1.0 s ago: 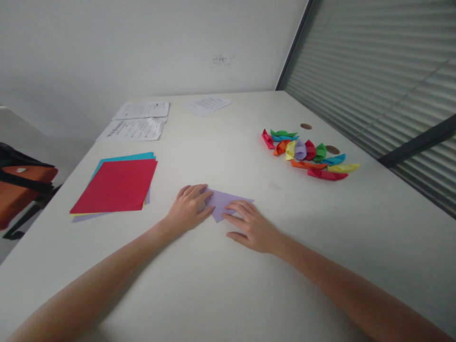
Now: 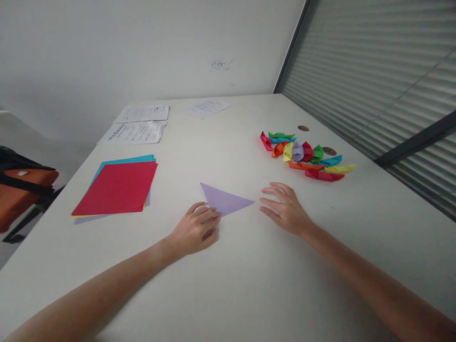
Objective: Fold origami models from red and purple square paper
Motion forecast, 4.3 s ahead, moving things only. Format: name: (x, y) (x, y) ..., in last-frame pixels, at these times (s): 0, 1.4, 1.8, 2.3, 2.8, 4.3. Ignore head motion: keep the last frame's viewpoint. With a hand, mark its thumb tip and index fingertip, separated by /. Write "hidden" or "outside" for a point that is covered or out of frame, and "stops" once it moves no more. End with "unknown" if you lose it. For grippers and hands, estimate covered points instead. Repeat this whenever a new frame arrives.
left hand: (215, 228)/(222, 222) (214, 230)/(220, 229) (214, 229)/(223, 227) (214, 232)/(220, 227) (208, 230)/(217, 227) (202, 220)/(204, 201)
right hand: (259, 210)/(256, 202) (229, 240)/(223, 220) (249, 213)/(249, 209) (231, 237)/(228, 219) (249, 209)/(247, 203) (226, 198)/(226, 198)

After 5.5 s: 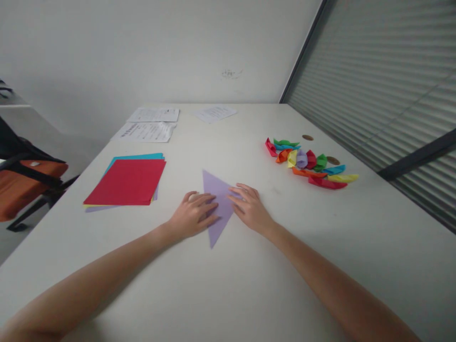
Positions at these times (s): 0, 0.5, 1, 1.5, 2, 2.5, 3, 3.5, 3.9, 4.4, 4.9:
folded purple paper: (220, 203) (215, 195) (215, 197) (218, 200) (221, 201) (218, 198) stops
left hand: (215, 217)/(219, 206) (215, 218)/(217, 202) (210, 211)/(216, 204) (216, 219)/(218, 206) (223, 242)/(228, 215) (221, 239)/(228, 219) stops
right hand: (230, 206)/(223, 198) (224, 217)/(221, 207) (236, 217)/(229, 203) (239, 208)/(230, 211) (230, 196)/(229, 194) (224, 189)/(222, 183) (222, 189)/(221, 187) stops

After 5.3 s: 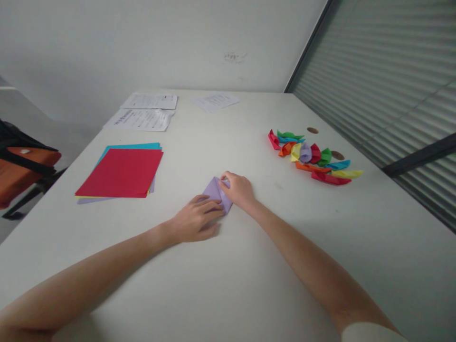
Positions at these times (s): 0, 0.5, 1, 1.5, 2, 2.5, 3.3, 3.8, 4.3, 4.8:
left hand: (217, 226)/(226, 214) (222, 232)/(231, 213) (215, 219)/(228, 211) (217, 221)/(230, 215) (218, 223)/(231, 216) (219, 223)/(232, 212) (219, 223)/(232, 211) (218, 222)/(233, 212) (213, 211)/(229, 201) (220, 224)/(230, 211)

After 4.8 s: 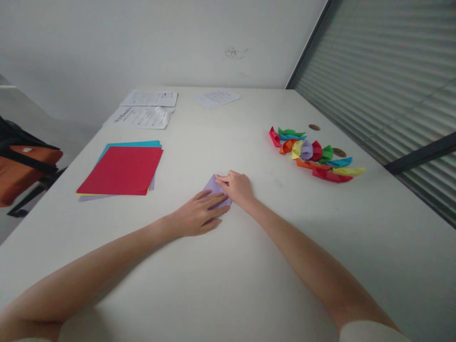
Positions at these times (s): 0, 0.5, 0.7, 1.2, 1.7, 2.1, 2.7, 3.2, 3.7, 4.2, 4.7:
left hand: (219, 221)/(230, 208) (221, 229)/(229, 206) stops
right hand: (216, 179)/(215, 177) (216, 179)/(215, 176) (221, 176)/(221, 170) (231, 216)/(224, 201) (233, 210)/(226, 196) (233, 206)/(227, 194) (233, 205)/(227, 195) (231, 217)/(225, 203) (232, 216)/(226, 205) (239, 206)/(232, 196) (235, 213)/(229, 201)

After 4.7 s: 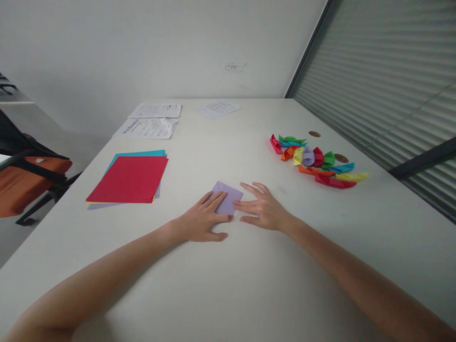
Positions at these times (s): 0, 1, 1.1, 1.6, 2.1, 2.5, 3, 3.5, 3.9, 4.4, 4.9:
folded purple paper: (224, 198) (212, 194) (215, 191) (227, 188) (232, 198) (232, 196) (229, 195) stops
left hand: (225, 237)/(232, 219) (218, 210)/(218, 208) (215, 205)/(219, 203) (215, 188)/(209, 179) (224, 215)/(228, 208) (218, 206)/(226, 203) (217, 223)/(230, 212) (224, 233)/(233, 217) (223, 232)/(232, 220) (220, 229)/(233, 220) (220, 221)/(237, 214)
right hand: (241, 219)/(234, 208) (224, 209)/(225, 206) (227, 203)/(224, 193) (240, 190)/(239, 168) (240, 196)/(237, 198) (249, 206)/(242, 207) (242, 194)/(240, 196) (230, 186)/(231, 188) (232, 187)/(233, 187) stops

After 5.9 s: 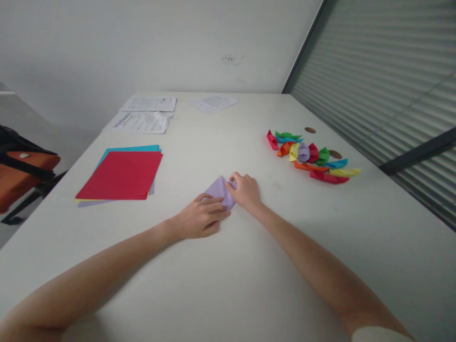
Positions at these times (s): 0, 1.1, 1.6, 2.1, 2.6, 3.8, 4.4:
right hand: (228, 182)/(230, 182) (228, 182)/(231, 182) (228, 182)/(231, 182) (232, 187)/(230, 186) (233, 221)/(227, 208) (239, 210)/(234, 201) (238, 210)/(233, 203)

